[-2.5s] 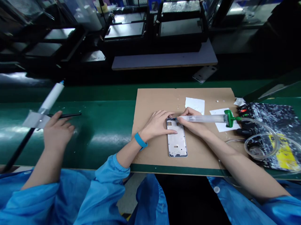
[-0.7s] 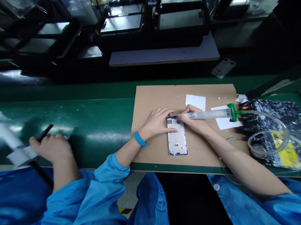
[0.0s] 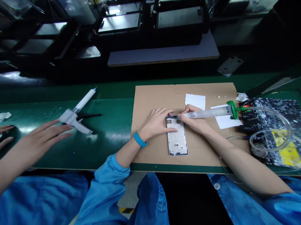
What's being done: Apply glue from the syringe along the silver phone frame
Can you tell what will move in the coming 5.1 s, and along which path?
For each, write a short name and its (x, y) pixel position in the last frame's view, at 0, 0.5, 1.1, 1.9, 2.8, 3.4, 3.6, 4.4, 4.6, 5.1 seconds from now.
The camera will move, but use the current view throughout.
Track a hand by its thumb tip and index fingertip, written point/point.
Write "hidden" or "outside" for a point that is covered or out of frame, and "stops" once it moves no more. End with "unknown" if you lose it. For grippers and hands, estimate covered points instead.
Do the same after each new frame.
silver phone frame: (177, 136) (177, 135) (177, 136) (177, 136) (177, 136) (177, 136) (177, 136) (178, 136) (181, 138) (170, 109)
clear glue syringe with green cap and hose: (208, 113) (208, 113) (208, 113) (207, 115) (205, 115) (205, 115) (204, 116) (205, 115) (208, 111) (220, 107)
left hand: (178, 132)/(175, 113) (178, 132)/(174, 113) (178, 132)/(174, 113) (178, 132)/(174, 114) (178, 132)/(174, 114) (178, 132)/(174, 114) (178, 132)/(174, 114) (177, 132)/(173, 113) (175, 133)/(172, 110) (159, 103)/(148, 88)
right hand: (176, 115)/(185, 117) (176, 115)/(185, 117) (176, 115)/(185, 117) (174, 116)/(183, 118) (173, 116)/(182, 117) (173, 115)/(182, 117) (173, 115)/(182, 116) (173, 114)/(181, 117) (175, 112)/(182, 116) (192, 98)/(193, 108)

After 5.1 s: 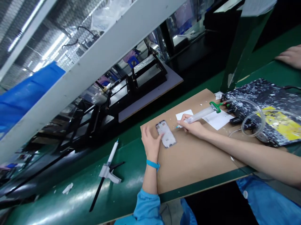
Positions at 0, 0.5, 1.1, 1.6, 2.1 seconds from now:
silver phone frame: (166, 134) (148, 111) stops
clear glue syringe with green cap and hose: (200, 115) (209, 108) (200, 107) (191, 111) (191, 110)
left hand: (161, 130)/(149, 124) (154, 130)/(153, 132) (155, 130)/(154, 130) (128, 127)/(128, 140) (131, 136)/(132, 142)
right hand: (174, 120)/(183, 124) (182, 111)/(190, 114) (184, 117)/(191, 117) (180, 117)/(187, 117) (179, 115)/(184, 115)

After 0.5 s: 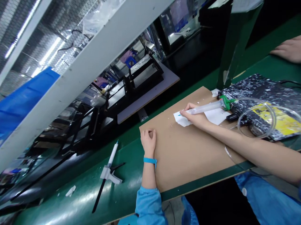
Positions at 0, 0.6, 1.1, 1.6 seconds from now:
clear glue syringe with green cap and hose: (206, 108) (197, 107) (189, 111) (188, 109)
left hand: (154, 131)/(152, 133) (155, 131)/(153, 131) (127, 129)/(127, 142) (131, 138)/(132, 144)

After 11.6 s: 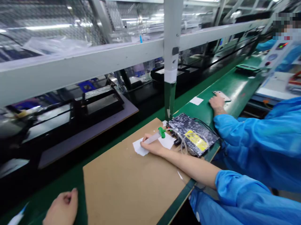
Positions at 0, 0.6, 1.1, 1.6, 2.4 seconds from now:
left hand: (66, 197)/(72, 201) (75, 194)/(74, 205) stops
right hand: (141, 144)/(146, 143) (145, 146)/(151, 147) (145, 151)/(151, 150) stops

